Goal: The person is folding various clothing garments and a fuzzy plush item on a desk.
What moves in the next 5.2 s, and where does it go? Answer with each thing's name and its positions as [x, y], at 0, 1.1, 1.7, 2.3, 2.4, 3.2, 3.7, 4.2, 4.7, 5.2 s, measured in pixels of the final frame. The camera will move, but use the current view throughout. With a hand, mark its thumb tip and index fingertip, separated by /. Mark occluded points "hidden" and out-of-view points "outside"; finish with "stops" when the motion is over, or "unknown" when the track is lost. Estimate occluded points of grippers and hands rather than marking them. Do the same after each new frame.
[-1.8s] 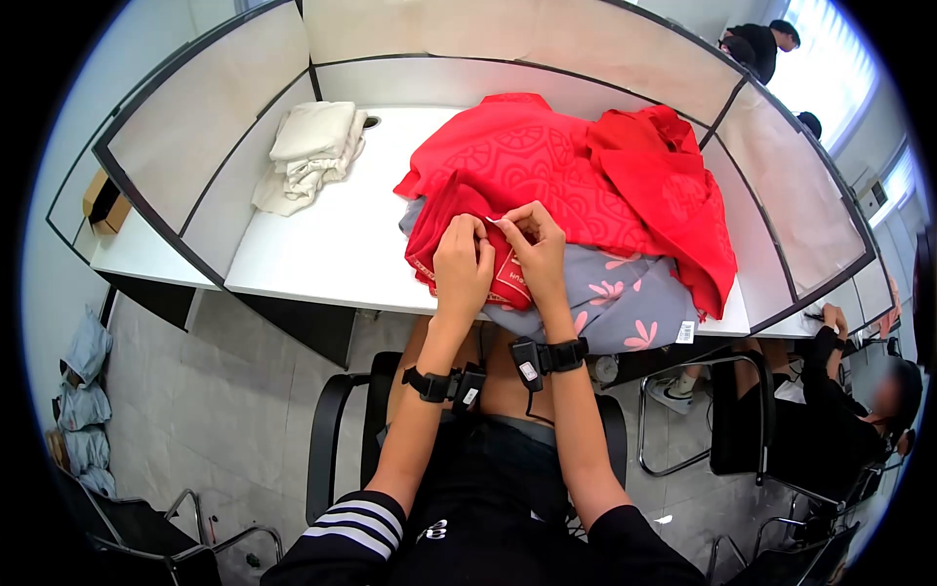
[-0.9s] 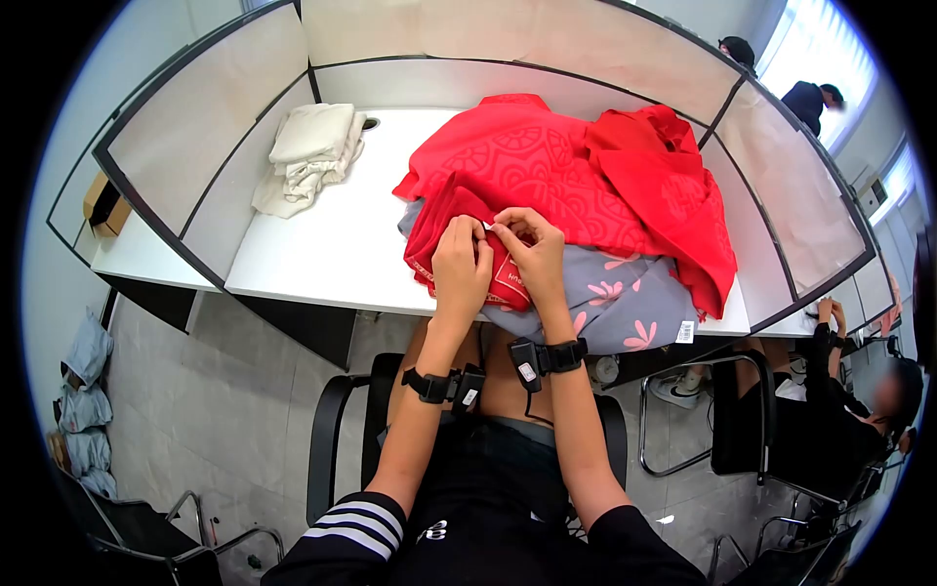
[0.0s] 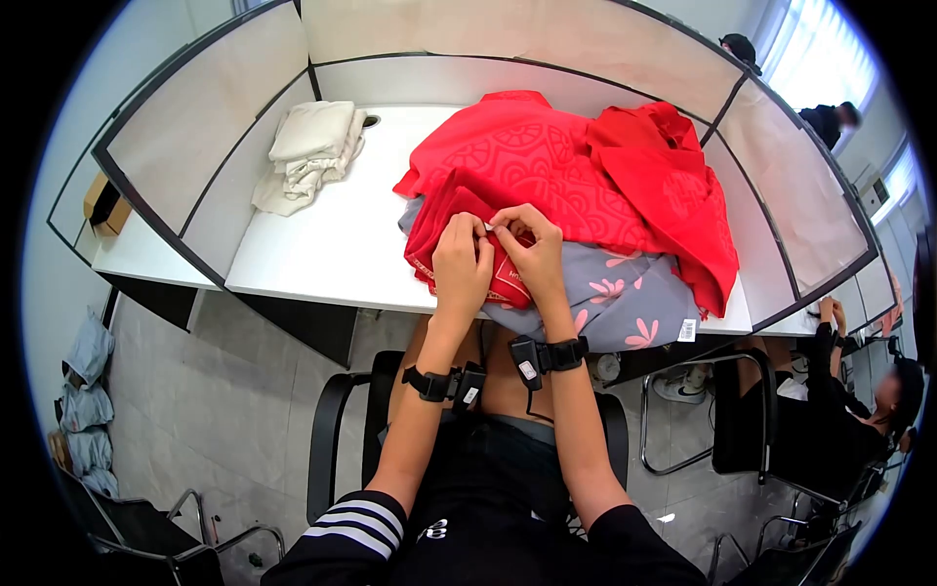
small white paper tag: [488, 226] [485, 229] [491, 227] [497, 224] [496, 224] [494, 182] stops
right hand: [499, 225]/[497, 217] [501, 226]/[495, 218] [505, 219]/[518, 204] [504, 221]/[510, 202] [502, 224]/[508, 204] [501, 187]/[505, 186] [501, 194]/[504, 187] [500, 187]/[504, 182] [501, 186]/[503, 181] [501, 193]/[503, 189]

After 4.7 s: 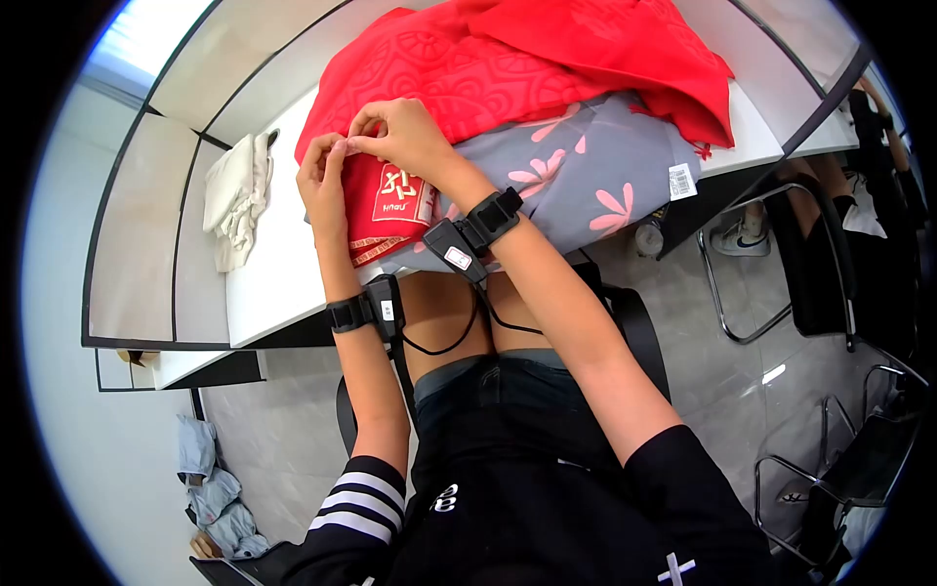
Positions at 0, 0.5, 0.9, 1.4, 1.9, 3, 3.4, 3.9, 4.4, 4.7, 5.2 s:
small white paper tag: [346, 142] [350, 142] [351, 147] [353, 146] [354, 148] [352, 154] [348, 160] [351, 163] stops
right hand: [350, 138]/[355, 130] [354, 144]/[359, 137] [353, 144]/[354, 135] [357, 147]/[356, 140] [356, 148]/[359, 143] [353, 156]/[338, 131] [354, 153]/[350, 146] [355, 153]/[346, 144] [356, 157]/[348, 151] stops

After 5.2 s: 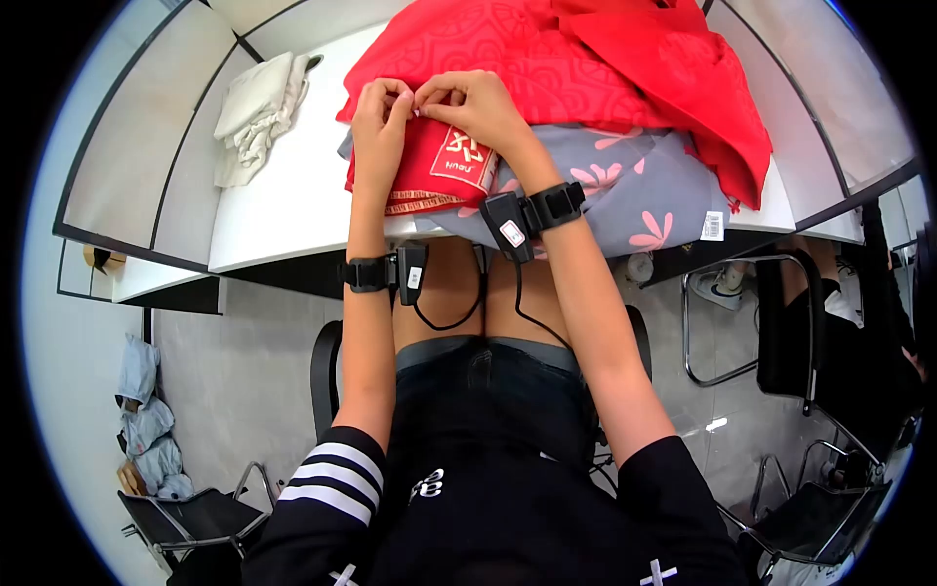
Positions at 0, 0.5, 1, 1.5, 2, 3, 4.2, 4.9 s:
left hand: [406, 88]/[407, 91] [386, 82]/[404, 88] [398, 87]/[407, 92] [414, 116]/[423, 93] [418, 113]/[417, 104] [417, 107]/[413, 105] [419, 109]/[415, 106] [402, 103]/[405, 105]
right hand: [426, 105]/[420, 96] [425, 105]/[421, 97] [425, 109]/[418, 103] [424, 104]/[438, 80] [425, 110]/[431, 88] [427, 109]/[420, 96] [427, 113]/[421, 99] [428, 109]/[423, 103]

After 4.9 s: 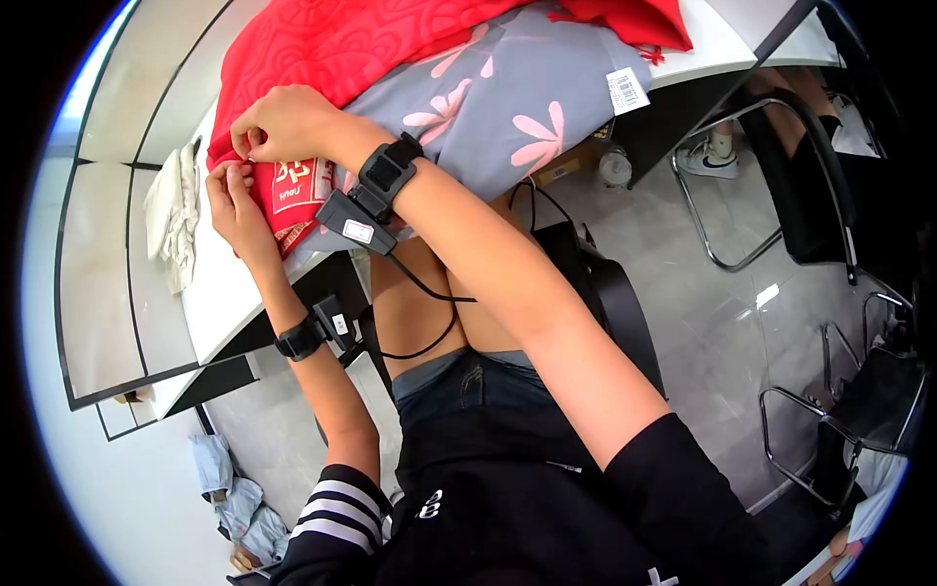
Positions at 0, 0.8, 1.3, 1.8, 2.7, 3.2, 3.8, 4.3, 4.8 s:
left hand: [231, 163]/[240, 159] [233, 166]/[241, 161] [239, 168]/[242, 161] [237, 170]/[238, 162] [249, 177]/[236, 167] [231, 177]/[232, 165] stops
right hand: [256, 151]/[250, 149] [258, 156]/[250, 151] [255, 152]/[248, 152] [253, 154]/[248, 156] [245, 183]/[242, 169] [239, 166]/[249, 155] [234, 172]/[245, 157] [240, 171]/[250, 161] [254, 160]/[254, 161]

